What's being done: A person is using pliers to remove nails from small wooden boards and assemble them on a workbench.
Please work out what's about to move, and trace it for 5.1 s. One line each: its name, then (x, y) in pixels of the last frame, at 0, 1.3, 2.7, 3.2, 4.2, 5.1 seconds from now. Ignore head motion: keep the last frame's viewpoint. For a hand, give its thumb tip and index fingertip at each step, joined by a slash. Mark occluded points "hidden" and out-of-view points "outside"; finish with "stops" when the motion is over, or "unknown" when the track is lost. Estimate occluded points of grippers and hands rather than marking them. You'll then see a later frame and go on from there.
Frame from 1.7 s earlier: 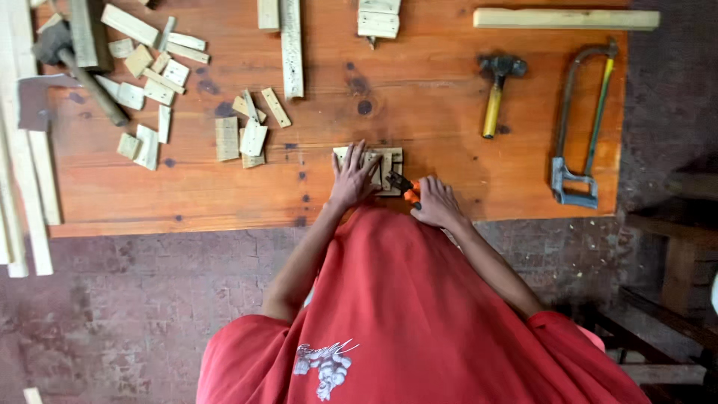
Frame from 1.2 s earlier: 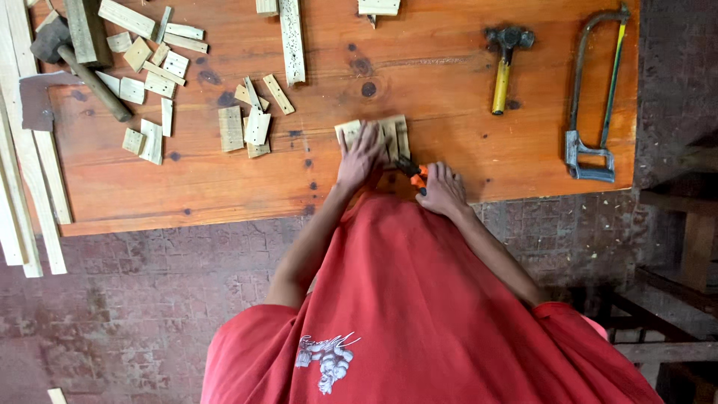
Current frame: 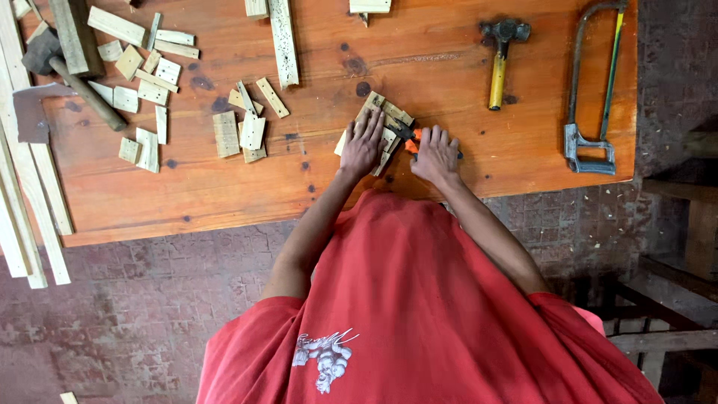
orange and black pliers: (412, 138) (406, 138) (427, 110) (451, 90) (466, 91) (422, 113)
small metal nail: hidden hidden (407, 93) (421, 52) hidden hidden
left hand: (387, 141)/(383, 112) (387, 140)/(379, 111) (406, 100)/(405, 94) (422, 54)/(419, 62) outside (371, 105)/(370, 95)
right hand: (414, 161)/(425, 134) (410, 156)/(420, 132) (424, 130)/(426, 120) (447, 112)/(447, 99) (457, 108)/(454, 104) (407, 127)/(409, 118)

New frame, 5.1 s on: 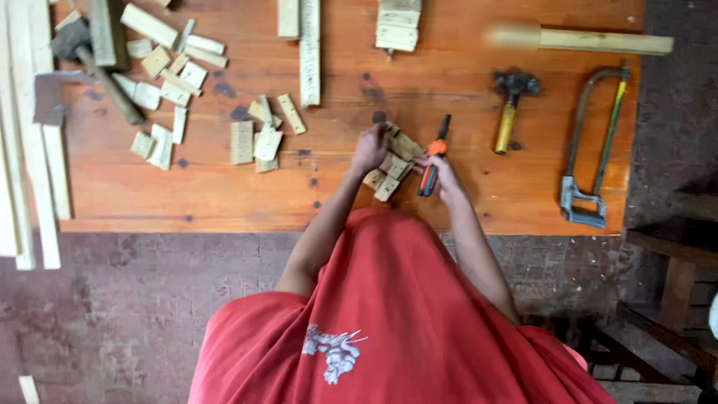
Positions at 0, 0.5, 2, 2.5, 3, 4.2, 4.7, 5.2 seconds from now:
orange and black pliers: (436, 149) (400, 136) (412, 181) (408, 177) (409, 177) (408, 174) (412, 166) (457, 133)
small nailed wooden frame: (392, 163) (376, 168) (388, 159) stops
narrow brown wooden slat: hidden (359, 145) (275, 108) stops
small pale board with nail holes: hidden hidden (382, 159) (382, 159) (382, 158) (383, 159) (390, 161) (397, 163)
small metal nail: hidden hidden hidden hidden hidden hidden (400, 146) (433, 98)
left hand: (388, 135)/(388, 125) (342, 146)/(335, 131) (390, 164)/(366, 143) (394, 171)/(366, 142) (393, 171)/(365, 141) (391, 171)/(366, 140) (404, 152)/(400, 146) (433, 100)/(430, 100)
right hand: (420, 160)/(422, 152) (386, 152)/(388, 132) (413, 204)/(425, 180) (408, 199)/(421, 174) (407, 195)/(419, 175) (408, 192)/(419, 175) (401, 185)/(405, 173) (447, 149)/(446, 141)

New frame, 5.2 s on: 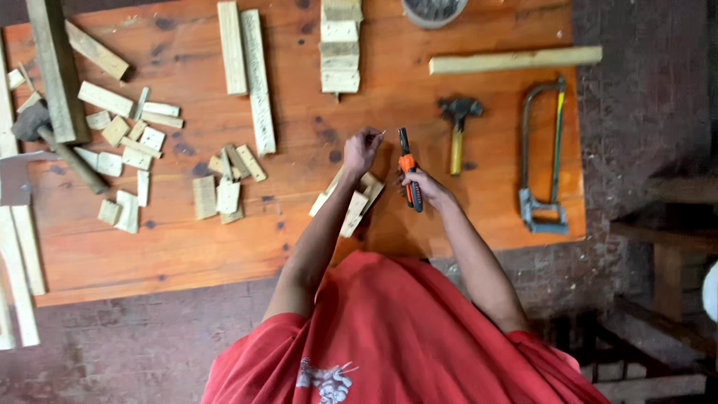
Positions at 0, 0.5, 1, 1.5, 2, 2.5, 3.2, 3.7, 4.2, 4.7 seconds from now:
orange and black pliers: (407, 165) (435, 133) (429, 161) (399, 182) (366, 194) stops
small pale board with nail holes: (357, 204) (357, 204) (357, 204) (357, 204) (343, 203) (348, 218) stops
left hand: (382, 136)/(381, 136) (408, 48)/(405, 53) (422, 17)/(421, 24) (329, 152)/(333, 150) (351, 204)/(327, 191) (354, 215)/(331, 185) (356, 210)/(329, 192) stops
right hand: (399, 181)/(399, 173) (421, 144)/(419, 137) (422, 174)/(419, 164) (392, 199)/(389, 188) (372, 216)/(376, 190) (371, 217)/(370, 185) (368, 214)/(368, 194) (367, 213)/(368, 192) (373, 205)/(368, 187) (368, 212)/(369, 191)

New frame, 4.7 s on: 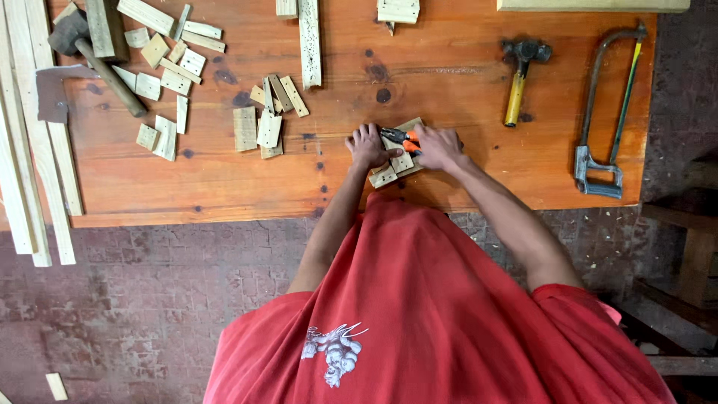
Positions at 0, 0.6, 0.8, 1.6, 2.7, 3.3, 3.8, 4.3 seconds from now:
orange and black pliers: (411, 140) (412, 137) (410, 139) (448, 121) (477, 87) (476, 100) (440, 128) (419, 134)
small nailed wooden frame: (396, 154) (398, 153) (397, 153) (402, 150) (412, 150) (412, 150) (401, 151) (391, 155)
small metal nail: hidden hidden hidden (435, 102) outside hidden hidden hidden
left hand: (404, 153)/(377, 133) (403, 153)/(377, 134) (404, 153)/(376, 133) (407, 131)/(397, 112) outside outside (379, 116)/(383, 120) (382, 147)/(383, 149)
right hand: (416, 157)/(419, 136) (421, 151)/(419, 130) (419, 155)/(419, 133) (443, 140)/(441, 125) (469, 102)/(465, 94) (466, 115)/(466, 106) (429, 142)/(428, 135) (407, 150)/(408, 144)

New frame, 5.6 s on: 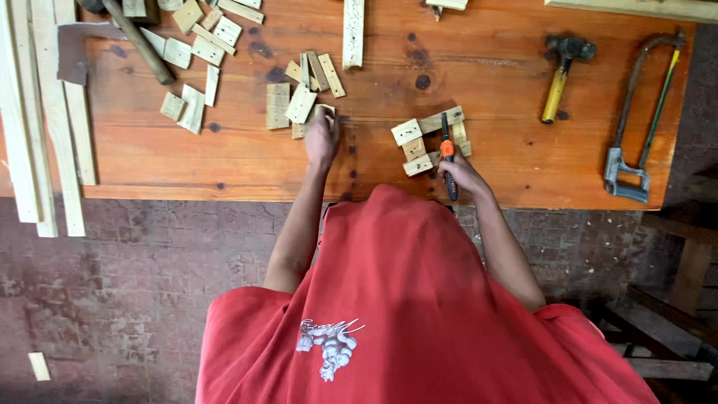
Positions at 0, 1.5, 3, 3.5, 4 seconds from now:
orange and black pliers: (448, 149) (447, 127) (458, 124) (455, 122) (500, 99)
small metal nail: hidden hidden hidden (434, 109) (460, 82)
left hand: (336, 117)/(330, 117) (433, 132)/(417, 107) (429, 127)/(416, 104) (433, 114)/(434, 112) (466, 83)/(462, 86)
right hand: (437, 169)/(441, 159) (454, 148)/(457, 117) (459, 144)/(447, 129) (455, 140)/(452, 128) (493, 123)/(488, 109)

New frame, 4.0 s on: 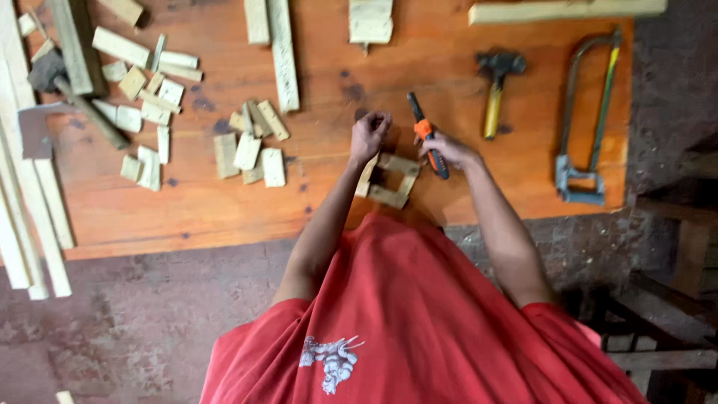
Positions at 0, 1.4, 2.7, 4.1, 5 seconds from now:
orange and black pliers: (424, 130) (446, 124) (393, 158) (395, 162) (394, 154)
small nailed wooden frame: (388, 178) (388, 178) (373, 175) (376, 175) (382, 174)
left hand: (390, 117)/(389, 119) (413, 43)/(410, 48) (359, 145)/(357, 148) (360, 149)/(352, 152) (358, 152)/(356, 152)
right hand: (420, 155)/(416, 140) (441, 142)/(438, 132) (384, 176)/(386, 158) (401, 182)/(406, 158) (411, 172)/(399, 140)

